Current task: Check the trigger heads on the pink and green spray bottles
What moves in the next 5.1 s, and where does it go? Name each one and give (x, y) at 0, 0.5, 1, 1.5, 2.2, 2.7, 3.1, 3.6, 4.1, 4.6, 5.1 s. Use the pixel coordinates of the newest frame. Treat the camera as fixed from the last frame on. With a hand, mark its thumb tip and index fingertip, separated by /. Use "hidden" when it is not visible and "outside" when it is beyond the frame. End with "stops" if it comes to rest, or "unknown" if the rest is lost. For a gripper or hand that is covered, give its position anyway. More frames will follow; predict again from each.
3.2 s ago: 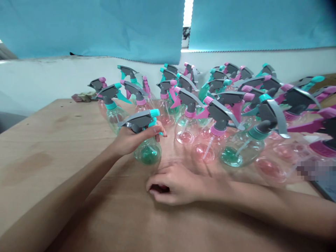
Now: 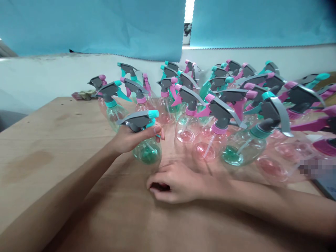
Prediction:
left hand: (161, 130)/(154, 141) (162, 130)/(160, 137) (162, 130)/(163, 136) (163, 129)/(161, 136) (164, 129)/(163, 133) (166, 129)/(165, 132) (166, 128)/(163, 132) (166, 128)/(164, 129) (167, 128)/(164, 131) stops

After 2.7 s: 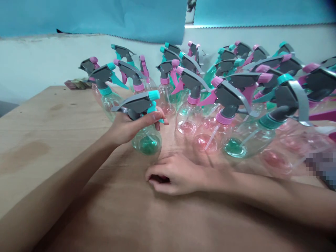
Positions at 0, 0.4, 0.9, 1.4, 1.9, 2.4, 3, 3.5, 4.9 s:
left hand: (165, 117)/(163, 122) (165, 116)/(162, 122) (165, 116)/(163, 118) (166, 116)/(163, 120) (165, 116)/(162, 121) (163, 116)/(163, 122) (166, 116)/(162, 121) (164, 117)/(163, 119) (163, 120)/(156, 128)

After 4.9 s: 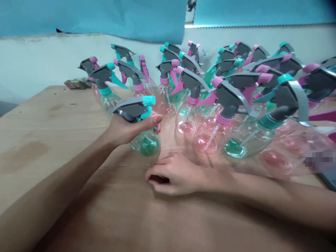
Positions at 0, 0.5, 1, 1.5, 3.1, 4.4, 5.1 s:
green spray bottle with grey and teal trigger: (142, 130) (142, 130) (143, 127) (143, 128) hidden (141, 88) (138, 85)
left hand: (163, 121)/(156, 128) (162, 119)/(160, 127) (160, 114)/(162, 114) (159, 114)/(164, 114) unknown

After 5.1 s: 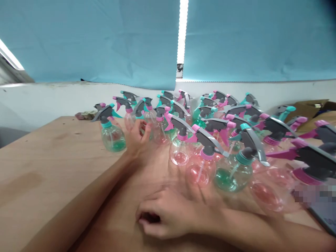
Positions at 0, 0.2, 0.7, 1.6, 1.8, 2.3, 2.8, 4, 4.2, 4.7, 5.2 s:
pink spray bottle with grey and pink trigger: (161, 127) (160, 127) (158, 129) (156, 133) (154, 136) (148, 140) (151, 142) (151, 142) stops

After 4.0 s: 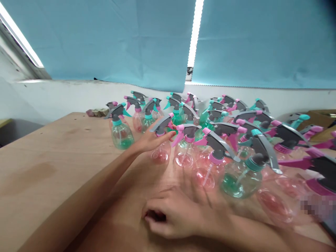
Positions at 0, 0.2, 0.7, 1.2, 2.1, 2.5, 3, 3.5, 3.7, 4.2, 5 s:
left hand: (177, 132)/(173, 132) (178, 137)/(176, 131) (183, 137)/(172, 136) (186, 134)/(171, 140) (186, 138)/(175, 141) (188, 137)/(175, 142) (183, 137)/(174, 138) (185, 137)/(175, 139) (185, 137)/(175, 139) (182, 136)/(176, 139) (184, 134)/(174, 138)

